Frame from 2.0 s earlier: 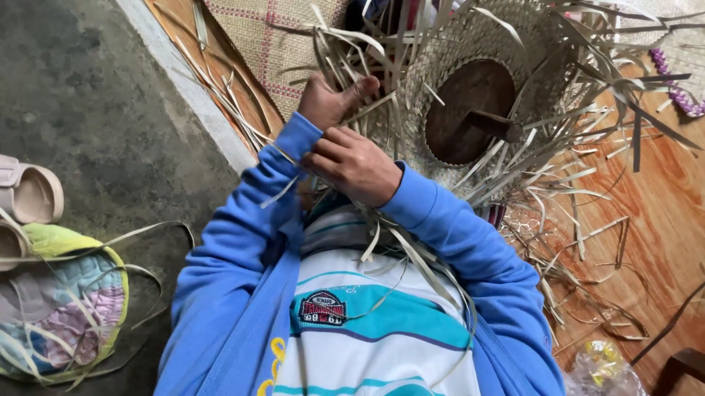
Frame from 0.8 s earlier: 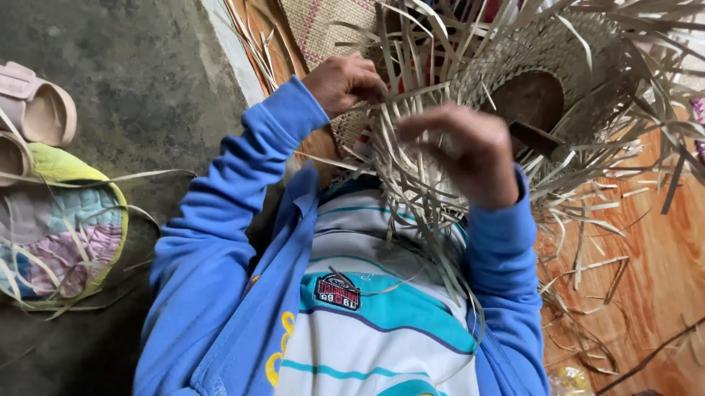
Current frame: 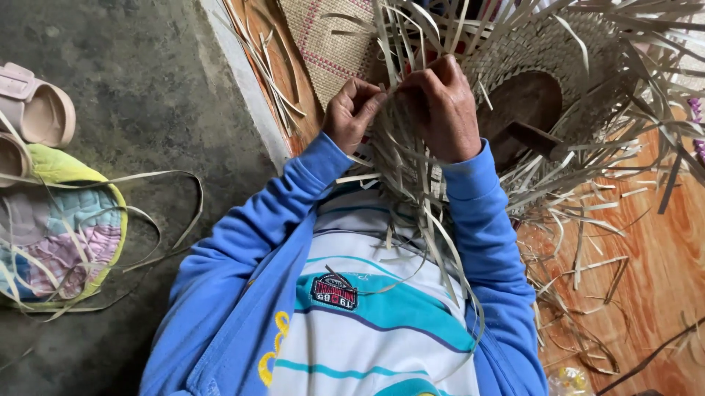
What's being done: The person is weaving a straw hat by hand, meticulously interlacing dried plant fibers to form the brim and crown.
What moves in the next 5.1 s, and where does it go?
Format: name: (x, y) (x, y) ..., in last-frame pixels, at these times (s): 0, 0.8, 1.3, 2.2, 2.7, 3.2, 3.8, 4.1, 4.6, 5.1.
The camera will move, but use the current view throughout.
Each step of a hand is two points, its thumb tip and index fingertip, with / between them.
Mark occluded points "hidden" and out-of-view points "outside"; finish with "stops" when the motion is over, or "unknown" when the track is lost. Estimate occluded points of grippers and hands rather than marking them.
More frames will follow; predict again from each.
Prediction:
left hand: (383, 101)/(378, 97) (381, 99)/(377, 98) (385, 98)/(383, 94) (389, 104)/(385, 98) (386, 101)/(383, 95) (386, 103)/(384, 97) (387, 103)/(391, 84) (384, 104)/(374, 102) (375, 96)/(379, 91) (375, 94)/(383, 94)

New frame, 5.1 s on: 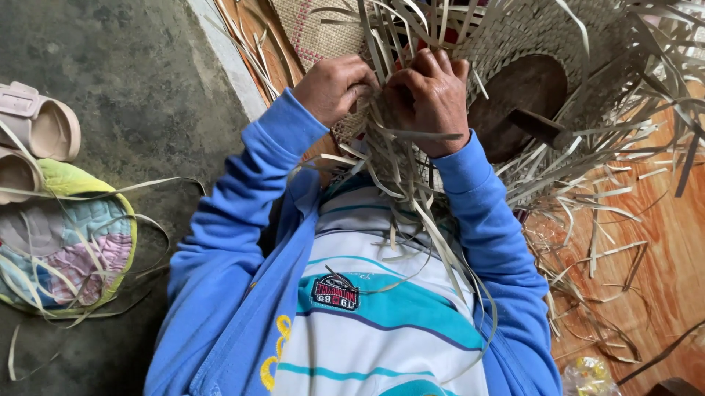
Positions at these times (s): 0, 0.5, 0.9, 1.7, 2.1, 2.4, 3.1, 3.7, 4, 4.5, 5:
left hand: (363, 88)/(371, 87) (363, 90)/(370, 89) (372, 96)/(377, 87) (375, 92)/(375, 90) (371, 88)/(376, 101) (373, 86)/(378, 99) (371, 90)/(377, 97) (376, 93)/(372, 98) (374, 91)/(375, 80) (374, 88)/(376, 86) (383, 86)/(382, 86)
right hand: (387, 93)/(392, 86) (387, 93)/(392, 85) (386, 91)/(392, 83) (403, 87)/(403, 79) (439, 111)/(463, 78) (383, 97)/(390, 82) (381, 110)/(378, 102) (384, 63)/(380, 53) (400, 74)/(392, 66) (385, 109)/(384, 103) (394, 113)/(383, 98)

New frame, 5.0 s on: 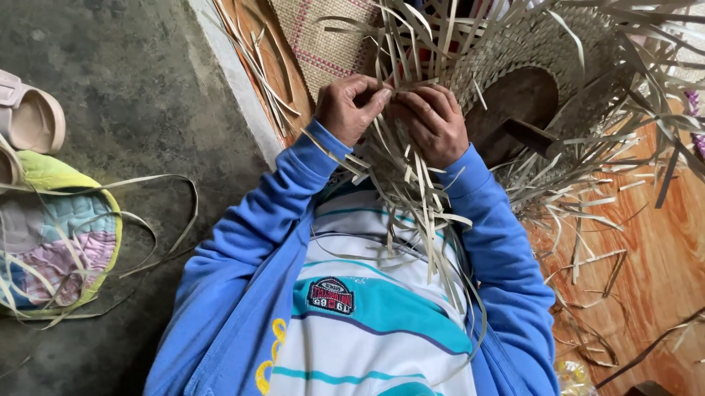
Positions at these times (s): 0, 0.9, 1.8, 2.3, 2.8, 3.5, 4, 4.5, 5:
left hand: (386, 92)/(385, 91) (387, 93)/(386, 92) (396, 94)/(398, 91) (388, 92)/(388, 97) (399, 92)/(393, 98) (399, 89)/(397, 94) (398, 90)/(391, 99) (399, 84)/(398, 76) (407, 82)/(403, 79)
right hand: (399, 119)/(388, 103) (407, 70)/(405, 61) (411, 103)/(410, 92) (402, 67)/(404, 66) (407, 71)/(420, 61) (407, 116)/(405, 106) (408, 51)/(419, 43) (411, 81)/(411, 71) (421, 88)/(418, 82)

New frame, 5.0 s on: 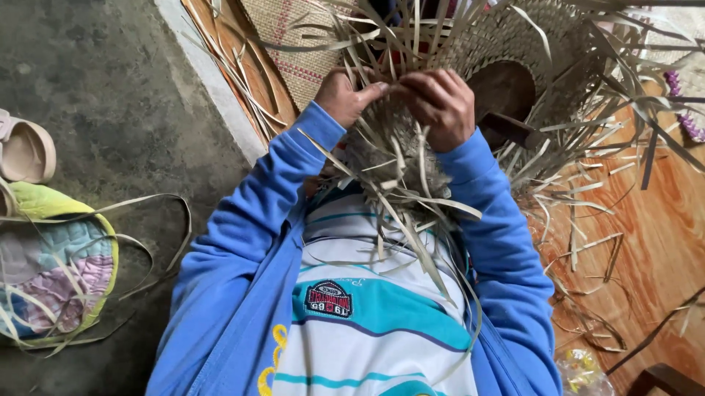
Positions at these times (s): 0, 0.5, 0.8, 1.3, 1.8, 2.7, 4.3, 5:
partly woven straw hat: (487, 97) (494, 97) (492, 95) (489, 98) (491, 101) (495, 99) (505, 105) (508, 104)
left hand: (383, 88)/(379, 85) (389, 90)/(386, 83) (380, 85)/(378, 78) (396, 85)/(381, 79) (395, 87)/(393, 81) (401, 85)/(397, 80) (404, 94)/(403, 81) (405, 86)/(397, 80)
right hand: (394, 92)/(391, 87) (405, 71)/(408, 67) (403, 75)/(401, 64) (403, 117)/(398, 103) (403, 42)/(408, 51) (412, 101)/(412, 94) (403, 56)/(414, 44) (424, 95)/(429, 100)

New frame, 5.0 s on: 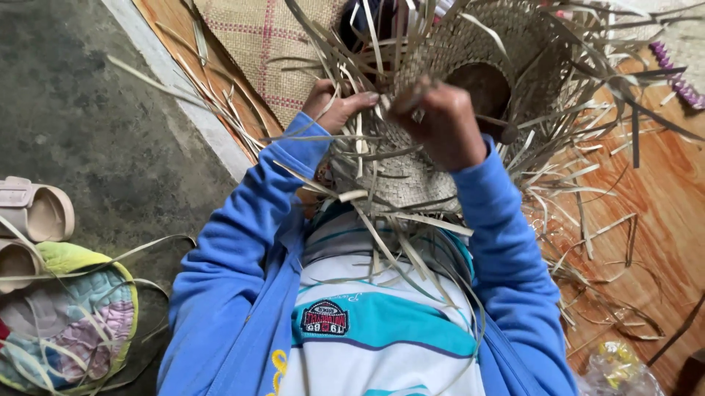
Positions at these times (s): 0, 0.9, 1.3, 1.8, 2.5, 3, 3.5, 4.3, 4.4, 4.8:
partly woven straw hat: (471, 101) (467, 103) (461, 101) (452, 101) stops
left hand: (374, 101)/(366, 97) (373, 107)/(362, 95) (369, 93)/(348, 87) (332, 99)/(339, 102) (332, 134)/(337, 126) (328, 127)/(334, 126) (337, 119)/(345, 120) (332, 125)/(334, 123) stops
right hand: (388, 107)/(392, 111) (372, 110)/(371, 111) (314, 168)/(304, 153) (325, 189)/(316, 176) (311, 174)/(308, 158) (318, 174)/(304, 163) (346, 115)/(347, 108) stops

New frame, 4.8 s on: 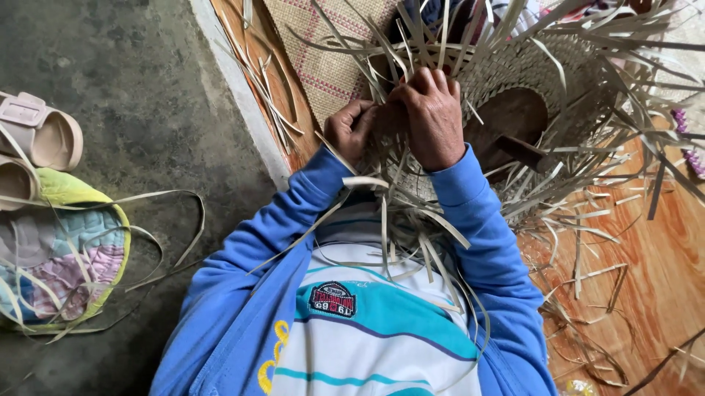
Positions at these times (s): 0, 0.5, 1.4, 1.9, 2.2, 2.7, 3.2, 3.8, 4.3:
partly woven straw hat: (498, 121) (502, 123) (487, 133) (499, 125) (499, 125) (511, 129) (504, 129) (500, 124) (498, 124)
right hand: (391, 105)/(393, 98) (389, 102)/(399, 99) (469, 104)/(480, 76) (421, 103)/(423, 92) (405, 108)/(397, 101) (397, 115)/(398, 105) (394, 130)/(385, 127) (398, 111)/(399, 88) (390, 118)/(390, 107)

